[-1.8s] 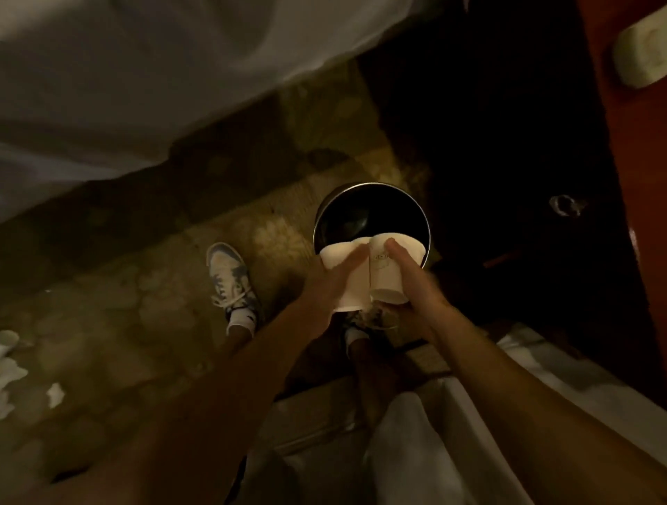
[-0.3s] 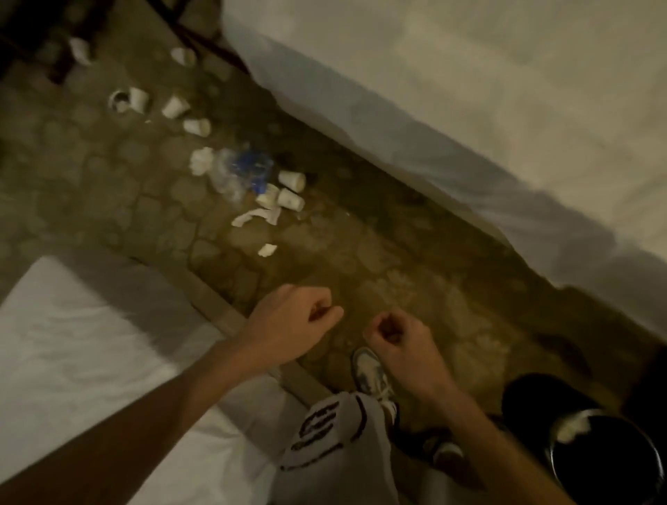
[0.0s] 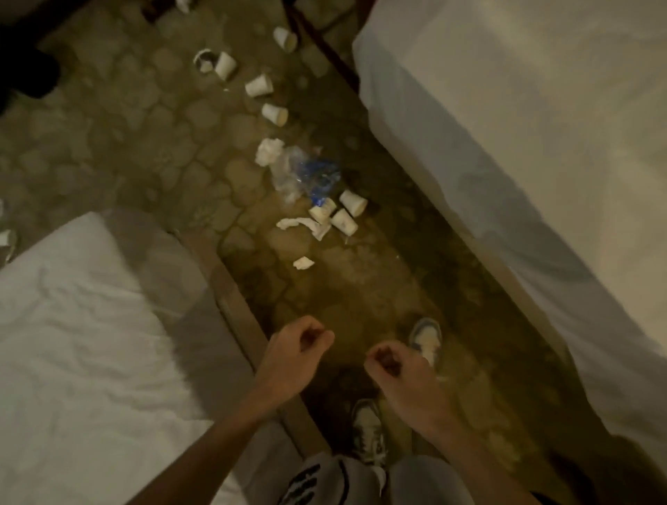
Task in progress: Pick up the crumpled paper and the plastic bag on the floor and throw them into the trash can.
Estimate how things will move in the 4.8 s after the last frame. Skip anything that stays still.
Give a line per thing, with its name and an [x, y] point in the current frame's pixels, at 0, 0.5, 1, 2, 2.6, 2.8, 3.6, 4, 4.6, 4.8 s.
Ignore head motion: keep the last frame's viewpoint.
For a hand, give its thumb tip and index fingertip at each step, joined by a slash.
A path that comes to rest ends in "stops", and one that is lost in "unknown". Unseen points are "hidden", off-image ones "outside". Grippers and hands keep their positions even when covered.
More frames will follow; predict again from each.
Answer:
small crumpled paper scrap: [303, 263] [303, 263] [303, 263] [312, 258] [327, 263] [326, 262] [319, 259] [308, 259] [303, 258] [300, 257]
white cotton swab: hidden [345, 240] [345, 240] [345, 240] [346, 243] [346, 243] [312, 241] [299, 244] hidden hidden
long twisted white tissue: [305, 224] [305, 224] [305, 224] [305, 224] [305, 224] [305, 224] [305, 224] [305, 224] [305, 238] [309, 246]
left hand: [332, 333]/[328, 345] [305, 261]/[306, 264] [297, 260]/[290, 258] [301, 242]/[310, 247] [318, 240]/[327, 248] [316, 240]/[327, 248] [313, 241]/[317, 243] [300, 243]/[303, 243] [292, 243]/[298, 244] [289, 240]/[295, 244]
right hand: [363, 358]/[364, 364] [332, 256]/[330, 256] [306, 263]/[303, 257] [308, 254]/[307, 252] [349, 242]/[347, 239] [349, 241]/[349, 239] [314, 246]/[310, 247] [313, 240]/[299, 229] [315, 244]/[312, 243] [310, 248]/[307, 246]

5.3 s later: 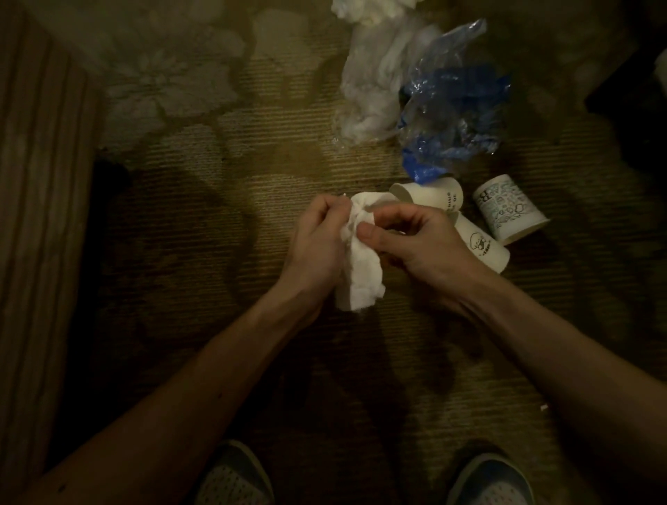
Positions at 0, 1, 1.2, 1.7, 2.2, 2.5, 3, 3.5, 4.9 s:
white cotton swab: hidden [349, 151] [362, 131] [317, 81] [353, 108] [307, 126] [358, 140] [415, 146] hidden
long twisted white tissue: [363, 255] [366, 219] [376, 210] [348, 181] [357, 230] [312, 162] [359, 171] hidden hidden
blue and clear plastic bag: [454, 107] [454, 107] [435, 102] [431, 106] [443, 218] [398, 220] [402, 242] [420, 235] hidden
left hand: [344, 197]/[358, 212] [375, 135]/[367, 180] [389, 117]/[381, 170] [354, 55]/[361, 104] [431, 126]/[400, 151] [377, 120]/[342, 181] [404, 115]/[417, 181] [468, 151]/[468, 160] unknown
right hand: [360, 233]/[358, 222] [437, 118]/[517, 47] [418, 116]/[436, 50] [471, 59]/[473, 44] [439, 119]/[411, 114] [476, 184]/[480, 143] [393, 206]/[412, 152] [411, 168]/[405, 177] unknown

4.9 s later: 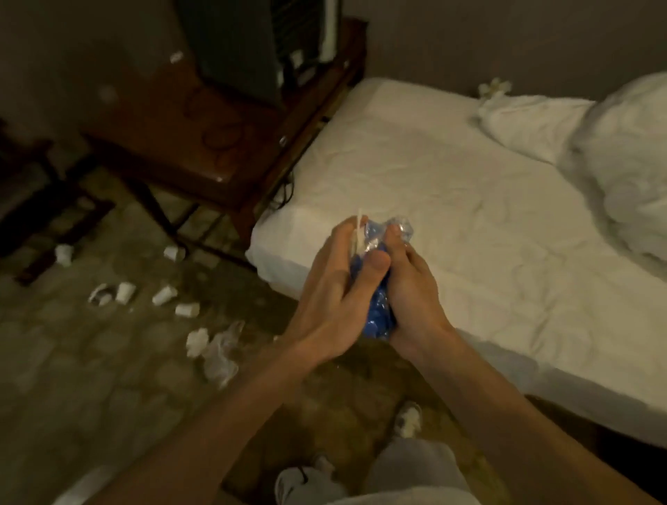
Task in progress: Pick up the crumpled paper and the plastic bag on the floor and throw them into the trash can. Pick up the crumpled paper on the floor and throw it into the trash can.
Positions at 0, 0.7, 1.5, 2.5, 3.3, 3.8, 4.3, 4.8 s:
white cotton swab: [359, 226] outside outside outside hidden hidden hidden hidden
long twisted white tissue: hidden hidden hidden outside [551, 460] [393, 328] hidden hidden
blue and clear plastic bag: [379, 281] outside outside outside hidden hidden hidden hidden
left hand: [382, 249]/[385, 218] outside outside outside outside outside [156, 433]/[171, 439] [154, 357]/[157, 363]
right hand: [389, 230]/[360, 238] outside outside outside outside outside/[440, 479] [245, 425]/[238, 409] [193, 340]/[190, 338]

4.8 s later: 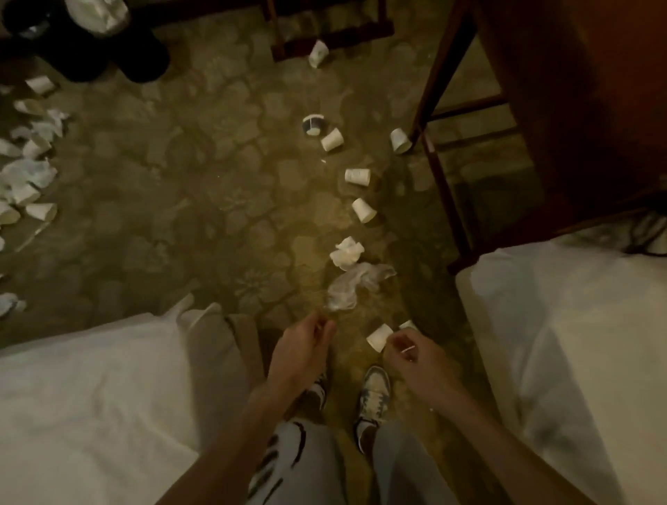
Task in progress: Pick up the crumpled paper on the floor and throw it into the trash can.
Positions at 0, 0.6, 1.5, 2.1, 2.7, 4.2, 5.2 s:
clear plastic bag: [355, 283] [361, 277] [354, 298] [369, 292] [360, 284] [366, 286] outside
large crumpled white paper wad: [346, 252] [346, 252] [346, 252] [346, 252] [346, 252] [362, 288] outside
left hand: [333, 321]/[331, 335] [355, 291]/[354, 274] [355, 277]/[351, 283] [367, 284]/[370, 288] [355, 259]/[349, 244] [364, 276]/[366, 268] unknown
right hand: [384, 349]/[385, 348] [371, 269]/[374, 263] [384, 280]/[366, 286] [377, 277]/[359, 279] [366, 270]/[359, 272] [375, 270]/[355, 269] outside/[572, 60]

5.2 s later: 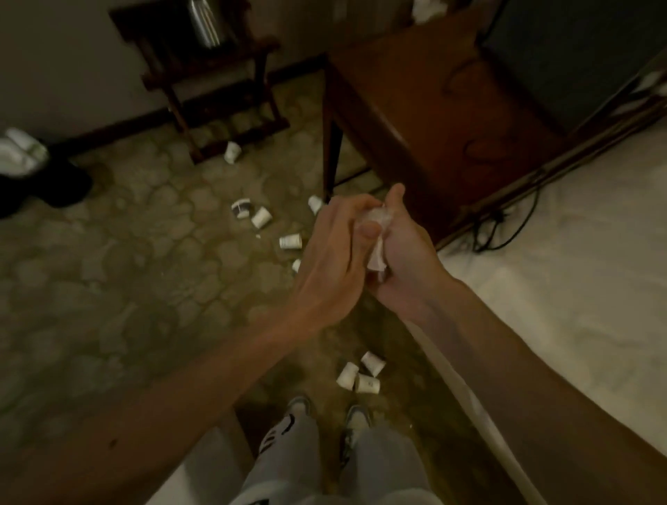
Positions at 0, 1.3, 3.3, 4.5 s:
clear plastic bag: [377, 229] hidden outside hidden
large crumpled white paper wad: [376, 256] hidden outside hidden

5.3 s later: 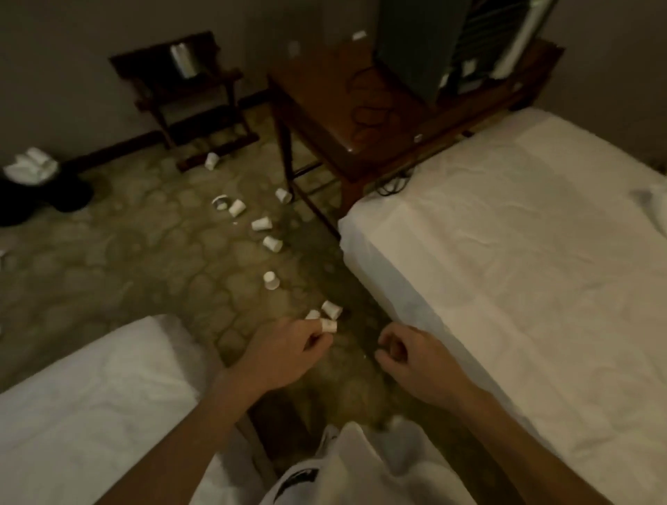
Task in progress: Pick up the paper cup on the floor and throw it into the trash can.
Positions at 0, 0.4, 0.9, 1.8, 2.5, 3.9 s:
smiley-face paper cup: [313, 315] [313, 315] [313, 315] [313, 318] [307, 318] [297, 299]
paper cup with cartoon logo: [328, 326] [328, 326] [328, 326] [328, 326] [328, 326] [309, 298]
doodle-patterned paper cup: [331, 309] [331, 309] [331, 309] [329, 310] [328, 310] [317, 292]
left hand: [331, 335]/[315, 353] [300, 288]/[298, 297] [301, 285]/[300, 290] [312, 312]/[312, 318] [312, 317]/[311, 318] [299, 296]/[299, 295]
right hand: [373, 348]/[376, 344] [329, 291]/[331, 291] [319, 287]/[321, 288] [322, 314]/[330, 301] [323, 308]/[324, 306] [313, 289]/[311, 292]

